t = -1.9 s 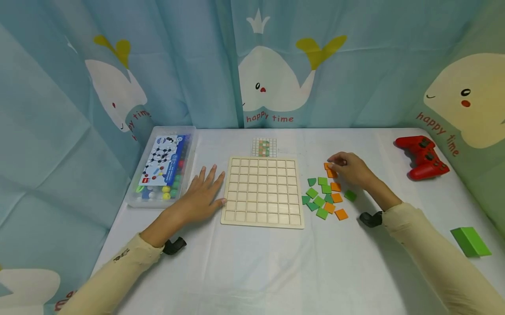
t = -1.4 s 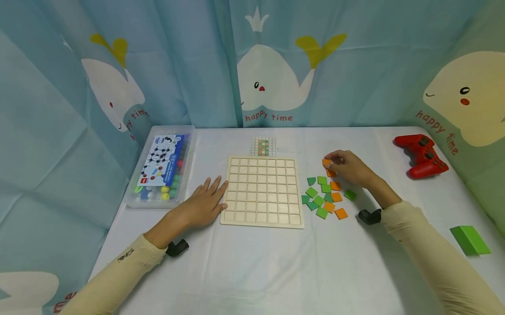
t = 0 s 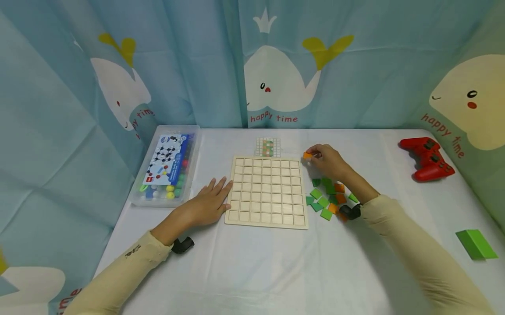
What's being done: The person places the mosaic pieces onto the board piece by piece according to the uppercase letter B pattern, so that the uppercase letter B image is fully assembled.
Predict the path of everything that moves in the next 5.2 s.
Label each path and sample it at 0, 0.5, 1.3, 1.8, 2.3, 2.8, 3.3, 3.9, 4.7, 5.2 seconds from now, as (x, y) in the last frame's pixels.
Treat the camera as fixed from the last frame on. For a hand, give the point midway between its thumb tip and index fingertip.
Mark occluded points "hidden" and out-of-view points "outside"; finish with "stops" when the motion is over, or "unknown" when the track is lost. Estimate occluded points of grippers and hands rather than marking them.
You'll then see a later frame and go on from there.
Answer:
orange square tile: (307, 157) (270, 163) (257, 170) stops
light green square tile: (353, 198) (353, 198) (353, 198) (353, 198) (353, 198) (353, 198) (355, 196) (356, 192) (291, 170) (268, 171)
right hand: (318, 156) (281, 163) (267, 171) (271, 169) (319, 158) (353, 176) (366, 197) (368, 193) (302, 170) (280, 171)

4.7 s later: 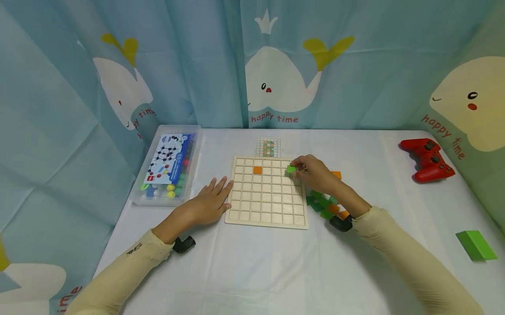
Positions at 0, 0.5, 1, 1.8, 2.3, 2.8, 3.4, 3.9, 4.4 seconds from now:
light green square tile: (291, 170) (269, 171) stops
dark green quarter-circle tile: hidden hidden hidden (316, 182) (312, 174) (311, 171) (282, 170) (276, 170) (276, 172)
right hand: (303, 170) (280, 171) (280, 172) (327, 182) (322, 174) (321, 171) (291, 170) (284, 173) (294, 170)

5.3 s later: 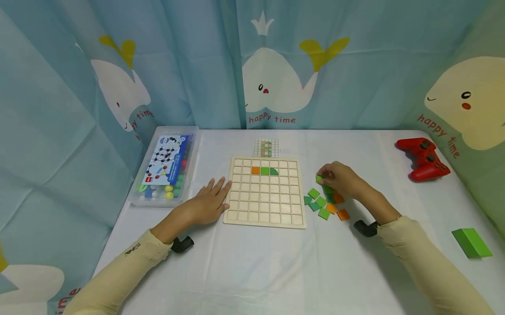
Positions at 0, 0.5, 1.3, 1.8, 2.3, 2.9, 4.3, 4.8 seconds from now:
light green square tile: (320, 179) (312, 177) (272, 173) (255, 179) stops
orange square tile: (333, 175) (333, 175) (333, 175) (333, 175) (333, 175) hidden (308, 170) (276, 178)
right hand: (329, 179) (322, 177) (283, 175) (265, 180) (266, 182) (327, 162) (318, 170) (285, 179)

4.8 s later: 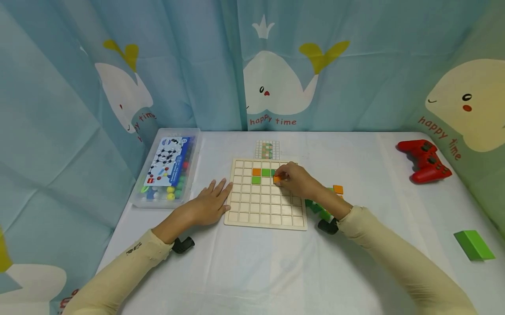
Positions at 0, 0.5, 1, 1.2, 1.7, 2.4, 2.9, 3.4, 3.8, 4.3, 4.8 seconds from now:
orange square tile: (338, 189) (338, 189) (338, 189) (338, 189) (338, 189) (338, 187) (334, 182) (283, 183) (260, 188) stops
right hand: (286, 181) (285, 184) (285, 184) (292, 179) (341, 177) (346, 188) (344, 183) (293, 183) (269, 189) (265, 193) (290, 179)

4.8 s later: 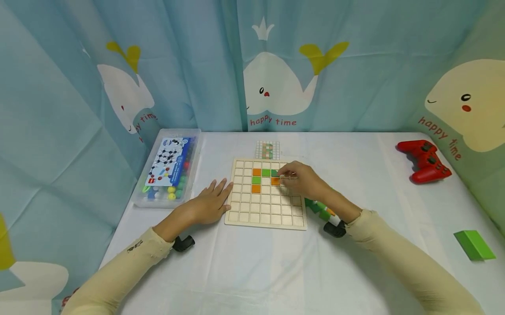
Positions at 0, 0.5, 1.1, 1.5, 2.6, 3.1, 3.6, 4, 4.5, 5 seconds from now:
light green square tile: (328, 191) (328, 191) (327, 188) (327, 187) (268, 187) stops
dark green quarter-circle tile: (309, 202) (309, 202) (309, 202) (309, 202) (309, 202) (309, 202) (309, 202) (309, 201) (308, 192) (309, 184)
right hand: (290, 179) (334, 179) (336, 188) (337, 188) (277, 189) (277, 191) (322, 182) (319, 201) (317, 193) (319, 183)

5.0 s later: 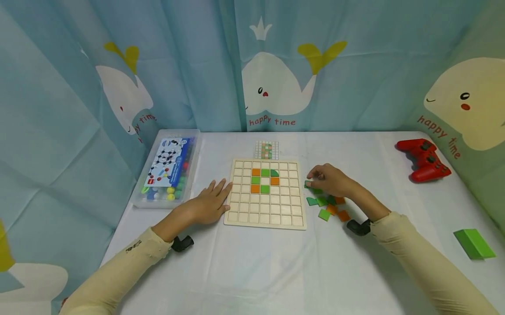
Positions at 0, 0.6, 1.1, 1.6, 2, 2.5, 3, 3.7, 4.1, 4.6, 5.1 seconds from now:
dark green quarter-circle tile: (308, 184) (309, 179) (305, 178) (277, 189) (274, 190) (274, 190) (274, 189) (274, 189) (274, 189) hidden hidden
light green square tile: (316, 190) (316, 190) (316, 190) (316, 190) (316, 190) (316, 190) (316, 190) (318, 186) (313, 184) (264, 192) (253, 197)
right hand: (318, 182) (319, 180) (314, 179) (287, 191) (283, 191) (285, 191) (315, 171) (328, 188) (324, 185) (276, 193) (266, 201)

